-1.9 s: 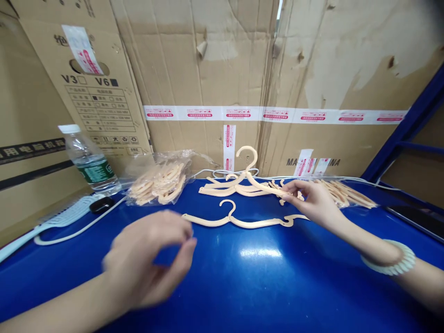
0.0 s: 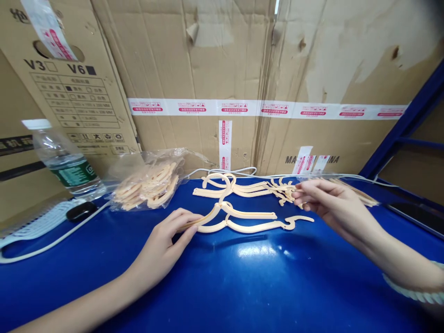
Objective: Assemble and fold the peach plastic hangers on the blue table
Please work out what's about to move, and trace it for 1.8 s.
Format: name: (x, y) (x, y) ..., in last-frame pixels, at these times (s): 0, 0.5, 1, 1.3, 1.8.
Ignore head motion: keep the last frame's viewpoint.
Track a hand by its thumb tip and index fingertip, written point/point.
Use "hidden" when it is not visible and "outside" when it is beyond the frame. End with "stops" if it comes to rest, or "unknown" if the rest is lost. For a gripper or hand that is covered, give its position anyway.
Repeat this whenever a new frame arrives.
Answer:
peach plastic hanger: (223, 204) (224, 207) (227, 214) (227, 217) (228, 211)
small peach hooked end piece: (300, 192) (300, 200) (290, 199) (286, 202) (293, 200)
right hand: (301, 185)/(299, 187) (283, 209)/(284, 206) (283, 212)/(284, 217) (281, 218)/(284, 217) (277, 220)/(289, 217)

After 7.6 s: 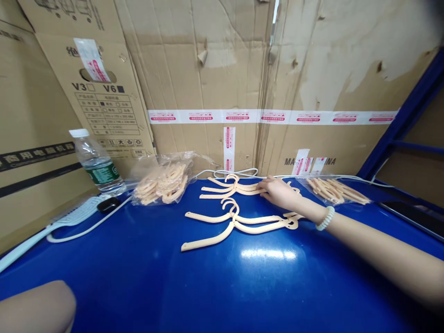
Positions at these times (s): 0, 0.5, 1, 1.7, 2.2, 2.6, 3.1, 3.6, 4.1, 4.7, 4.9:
peach plastic hanger: (235, 186) (236, 185) (252, 172) (239, 202) (240, 209) (239, 209) (236, 205) (235, 204) (235, 206) (236, 214) (237, 216)
right hand: (262, 192)/(259, 192) (260, 193)/(259, 194) (279, 189)/(284, 190) (287, 196)/(283, 196) (289, 198)/(283, 197) (287, 195)/(286, 199) (288, 189)/(294, 196) (289, 197)/(293, 198) (285, 203)/(285, 205) (284, 204)/(285, 207) (282, 204)/(286, 209)

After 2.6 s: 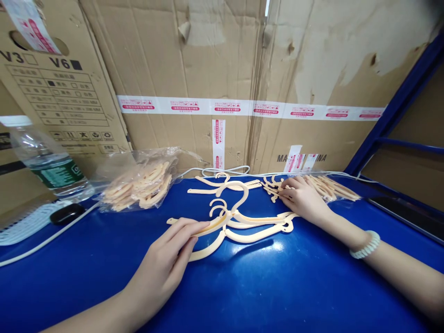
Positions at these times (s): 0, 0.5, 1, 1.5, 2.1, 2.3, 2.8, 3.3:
peach plastic hanger: (230, 214) (227, 208) (225, 207) (225, 211) (226, 220) (227, 222) (224, 203) (229, 221)
left hand: (194, 238)/(211, 227) (194, 233)/(209, 225) (193, 233)/(208, 224) (192, 233)/(207, 225) (191, 235)/(208, 228) (192, 236)/(208, 229) (195, 238)/(207, 224) (191, 248)/(207, 242)
right hand: (280, 194)/(280, 199) (284, 190)/(289, 197) (286, 199)/(289, 199) (281, 206)/(280, 207) (280, 208)/(281, 210) (279, 208)/(282, 212) (279, 202)/(284, 207) unknown

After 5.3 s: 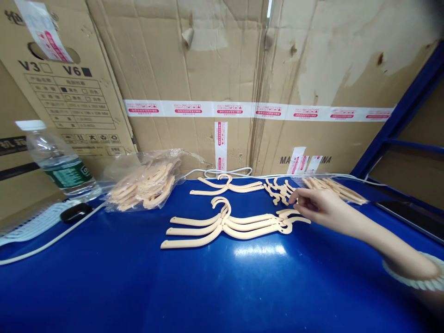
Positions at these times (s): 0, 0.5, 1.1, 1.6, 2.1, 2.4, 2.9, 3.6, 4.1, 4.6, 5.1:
right hand: (294, 207)/(291, 207) (295, 206)/(291, 207) (273, 230)/(264, 218) (272, 227)/(264, 220) (271, 228)/(264, 219) (271, 227)/(263, 217) (272, 225)/(263, 216) (283, 203)/(281, 202) (289, 192)/(287, 194) (275, 192)/(277, 192) (273, 193)/(276, 192)

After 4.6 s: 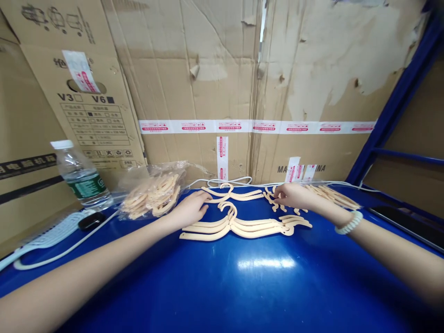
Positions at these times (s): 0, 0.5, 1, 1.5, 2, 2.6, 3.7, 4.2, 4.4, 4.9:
peach plastic hanger: (230, 195) (231, 194) (226, 189) (227, 213) (229, 219) (231, 220) (223, 205) (226, 237) (227, 238) (230, 231)
small peach hooked end piece: (277, 195) (278, 195) (285, 182) (283, 201) (280, 204) (281, 202) (289, 199) (289, 226) (291, 231) (290, 225)
left hand: (207, 205)/(211, 201) (218, 200)/(217, 197) (206, 205)/(209, 206) (204, 227)/(207, 225) (205, 229)/(209, 227) (207, 232)/(213, 230) (202, 228)/(208, 226) (199, 241)/(199, 250) (200, 241)/(199, 250) (200, 237)/(206, 239)
right hand: (274, 200)/(276, 200) (272, 200)/(275, 200) (277, 194)/(285, 193) (277, 217)/(280, 217) (277, 218)/(281, 220) (273, 218)/(280, 219) (291, 200)/(289, 200) (294, 227)/(297, 227) (295, 232)/(298, 232) (294, 223)/(298, 224)

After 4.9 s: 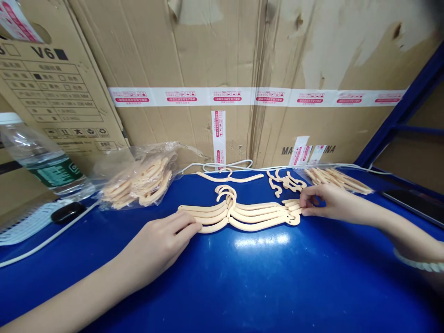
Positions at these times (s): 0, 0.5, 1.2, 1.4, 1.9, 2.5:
left hand: (192, 231)/(200, 231) (195, 229)/(203, 229) (190, 226)/(189, 235) (184, 215)/(185, 212) (196, 230)/(202, 202) (193, 225)/(200, 203)
right hand: (300, 211)/(305, 211) (295, 207)/(295, 205) (299, 185)/(301, 184) (313, 178)/(315, 175) unknown

